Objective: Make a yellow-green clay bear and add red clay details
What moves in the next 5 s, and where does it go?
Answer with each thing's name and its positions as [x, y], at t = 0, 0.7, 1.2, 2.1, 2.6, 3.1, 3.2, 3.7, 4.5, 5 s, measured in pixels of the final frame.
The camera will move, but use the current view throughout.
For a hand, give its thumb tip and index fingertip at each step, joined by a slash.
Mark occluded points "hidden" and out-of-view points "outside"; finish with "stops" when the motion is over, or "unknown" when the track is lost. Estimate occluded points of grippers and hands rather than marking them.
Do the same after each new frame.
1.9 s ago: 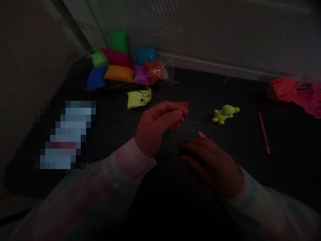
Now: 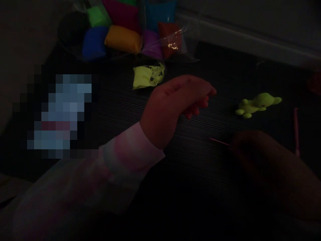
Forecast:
pink plastic clay knife: [223, 143] [190, 150] [187, 150] [211, 141] [260, 125] [265, 125] [266, 129] hidden hidden hidden
left hand: [210, 77]/[221, 96] [220, 81]/[217, 105] [220, 83]/[217, 107] [220, 86]/[221, 106] [242, 140]/[226, 129] unknown
right hand: [233, 150]/[229, 146] [209, 145]/[195, 145] [206, 146]/[192, 145] [222, 143]/[210, 138] [239, 139]/[228, 127] [240, 140]/[229, 125] [240, 145]/[227, 128] unknown

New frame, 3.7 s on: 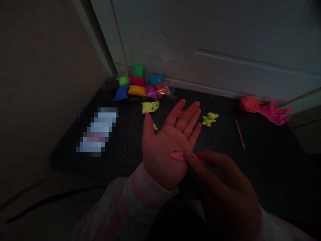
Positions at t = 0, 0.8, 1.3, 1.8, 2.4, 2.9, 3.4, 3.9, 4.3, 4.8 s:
pink plastic clay knife: [183, 157] [186, 164] [181, 162] [189, 159] [186, 159] [185, 156] [195, 161] [190, 152] [186, 145] [183, 146]
tiny dark clay bit: [175, 152] [173, 156] [172, 158] [176, 158] hidden hidden hidden [179, 154] [182, 149] hidden
left hand: [150, 110]/[186, 101] [145, 117]/[184, 101] [140, 116]/[178, 100] [140, 118]/[172, 99] [142, 117]/[174, 99] [144, 118]/[174, 101] [143, 119]/[173, 100] [145, 119]/[175, 100] [143, 118]/[165, 98] [144, 117]/[163, 102]
right hand: [201, 171]/[186, 157] [203, 185]/[190, 166] [199, 182]/[187, 162] [205, 178]/[191, 160] [201, 177]/[190, 160] [203, 174]/[191, 158] [203, 173]/[196, 161] [200, 171]/[192, 155] [197, 163]/[187, 149] [199, 165]/[186, 151]

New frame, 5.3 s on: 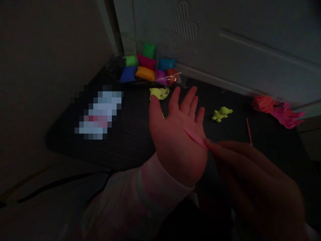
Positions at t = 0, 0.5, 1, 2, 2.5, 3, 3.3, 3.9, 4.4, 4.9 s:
yellow-green clay bear: [222, 114] [222, 114] [222, 114] [222, 114] [222, 114] [222, 114] [222, 114] [222, 114] [242, 111] hidden
pink plastic clay knife: [197, 138] [199, 137] [197, 141] [214, 142] [212, 146] stops
tiny dark clay bit: hidden hidden hidden [191, 142] [204, 155] hidden hidden hidden hidden hidden
left hand: [154, 101]/[177, 84] [156, 98]/[183, 82] [177, 90]/[191, 76] [167, 95]/[192, 78] [189, 101]/[204, 88] [171, 112]/[216, 88] [170, 111]/[223, 90] [229, 115]/[218, 95] [221, 117]/[221, 105] [285, 163]/[273, 141]
right hand: [221, 164]/[204, 145] [224, 166]/[207, 145] [221, 167]/[206, 147] [223, 156]/[219, 147] [237, 178]/[229, 167] [214, 168]/[206, 162] [211, 165]/[205, 159] [258, 159]/[256, 156] [270, 154]/[263, 151] [320, 170]/outside

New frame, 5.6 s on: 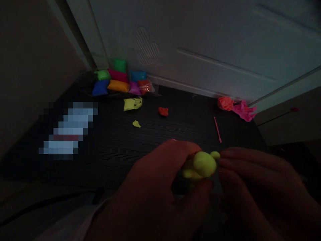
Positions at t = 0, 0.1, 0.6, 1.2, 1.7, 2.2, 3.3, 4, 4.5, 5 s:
yellow-green clay bear: [202, 167] [202, 167] [203, 167] [199, 167] [198, 163] [197, 163] [191, 157] [181, 138] [179, 126] [180, 129]
tiny dark clay bit: hidden hidden hidden [207, 162] hidden hidden [199, 157] hidden hidden hidden
left hand: [203, 180]/[207, 160] [202, 178]/[207, 159] [204, 181]/[209, 160] [209, 183]/[207, 155] [203, 177]/[206, 158] [202, 174]/[205, 157] [198, 171]/[193, 141] [187, 143]/[183, 131] [183, 131]/[181, 123] [186, 134]/[184, 125]
right hand: [218, 174]/[222, 166] [218, 173]/[220, 166] [217, 176]/[216, 166] [233, 183]/[230, 166] [215, 175]/[212, 164] [218, 172]/[213, 165] [212, 172]/[223, 147] [196, 143]/[197, 128] [189, 130]/[188, 120] [189, 132]/[187, 123]

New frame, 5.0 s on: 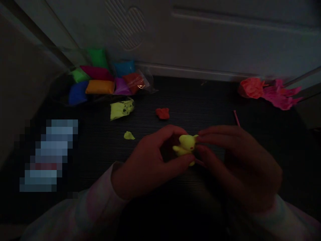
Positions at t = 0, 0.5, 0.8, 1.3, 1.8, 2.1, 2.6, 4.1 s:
left hand: [196, 158]/[193, 141] [196, 157]/[193, 141] [196, 158]/[194, 142] [196, 159]/[195, 142] [196, 159]/[195, 142] [197, 159]/[194, 143] [199, 160]/[196, 144] [192, 150]/[185, 133]

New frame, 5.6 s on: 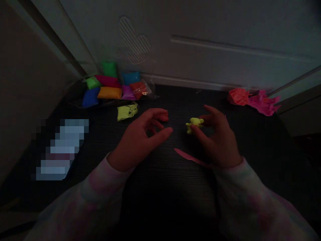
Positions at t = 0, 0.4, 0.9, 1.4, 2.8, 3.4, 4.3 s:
pink plastic clay knife: [192, 159] [192, 159] [192, 159] [192, 159] [186, 158] [194, 157] [164, 165]
left hand: [172, 132]/[168, 114] [158, 154]/[159, 149] [156, 157]/[156, 155] [158, 157]/[160, 157] [156, 149]/[158, 142] [162, 166]/[164, 125] [115, 137]/[141, 117]
right hand: [193, 129]/[203, 107] [190, 131]/[196, 109] [202, 132]/[206, 104] [221, 127]/[227, 108] [192, 162]/[190, 160] [196, 164]/[196, 161] [171, 184]/[161, 173]

